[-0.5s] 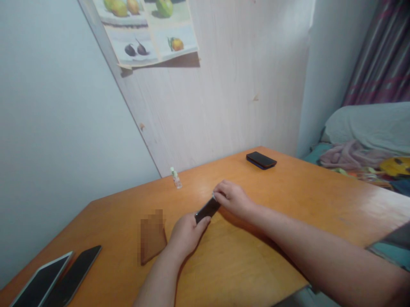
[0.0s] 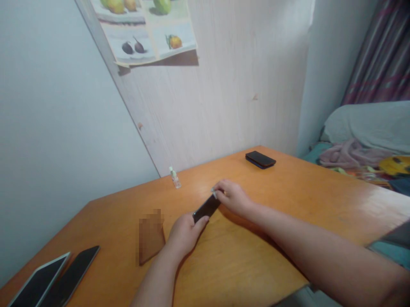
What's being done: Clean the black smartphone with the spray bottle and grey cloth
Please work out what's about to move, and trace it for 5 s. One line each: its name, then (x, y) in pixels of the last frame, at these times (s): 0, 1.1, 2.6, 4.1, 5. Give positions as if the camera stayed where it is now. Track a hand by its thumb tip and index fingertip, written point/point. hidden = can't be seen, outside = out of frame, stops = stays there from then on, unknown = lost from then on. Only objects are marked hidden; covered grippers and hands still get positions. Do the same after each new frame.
black smartphone: (205, 210) (203, 212) (202, 199) (199, 194) (203, 198)
small grey cloth: (215, 194) (210, 202) (220, 184) (206, 201) (218, 180)
left hand: (207, 218)/(201, 229) (207, 219)/(203, 229) (202, 209)/(197, 223) (198, 206)/(198, 218) (204, 210)/(203, 222)
right hand: (217, 194)/(213, 195) (213, 201)/(207, 202) (222, 185)/(222, 183) (209, 198)/(214, 196) (219, 181)/(222, 182)

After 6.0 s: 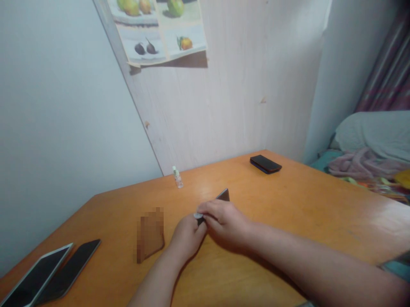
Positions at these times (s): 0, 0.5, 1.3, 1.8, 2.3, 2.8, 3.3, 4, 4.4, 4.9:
small grey cloth: (199, 215) (204, 209) (210, 201) (206, 208) (200, 215) (201, 214) (207, 207) (220, 194) (221, 193) (221, 191)
right hand: (209, 211)/(200, 214) (213, 207)/(205, 209) (216, 198)/(213, 200) (212, 202)/(213, 207) (207, 209)/(208, 213) (207, 210)/(207, 214) (211, 203)/(213, 208) (220, 192)/(221, 198) stops

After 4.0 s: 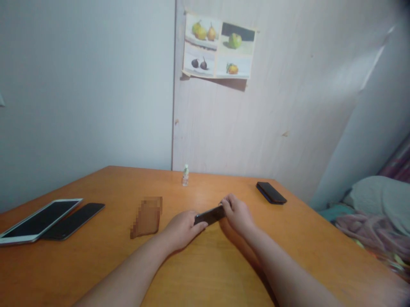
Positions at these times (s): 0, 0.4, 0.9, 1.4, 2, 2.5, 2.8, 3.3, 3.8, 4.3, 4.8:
small grey cloth: (222, 204) (223, 203) (224, 201) (213, 207) (217, 204) (209, 209) (225, 208) (225, 205) (228, 202) (223, 208) (219, 210)
left hand: (207, 225)/(200, 230) (207, 225)/(199, 229) (207, 225)/(199, 229) (207, 224)/(199, 229) (206, 225)/(198, 228) (206, 225)/(199, 229) (207, 225)/(200, 229) (207, 225)/(200, 229) (207, 224)/(200, 230) (205, 221)/(206, 217) (201, 219)/(199, 209)
right hand: (223, 202)/(222, 208) (224, 201)/(224, 207) (224, 201)/(224, 207) (216, 207)/(214, 209) (218, 204)/(217, 210) (214, 207)/(212, 213) (224, 200)/(224, 208) (224, 201)/(225, 209) (229, 197)/(230, 206) (228, 204)/(227, 207) (225, 210)/(220, 210)

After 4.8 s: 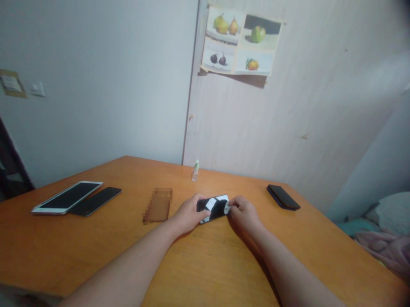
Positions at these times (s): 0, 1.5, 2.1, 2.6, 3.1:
small grey cloth: (227, 207) (221, 207) (204, 216) (202, 217) (205, 214)
left hand: (209, 214)/(207, 204) (209, 224)/(201, 215) (207, 224)/(203, 210) (207, 224)/(204, 209) (208, 225)/(206, 207)
right hand: (233, 208)/(228, 208) (220, 215)/(218, 208) (211, 224)/(206, 214) (209, 224)/(204, 215) (212, 220)/(205, 214)

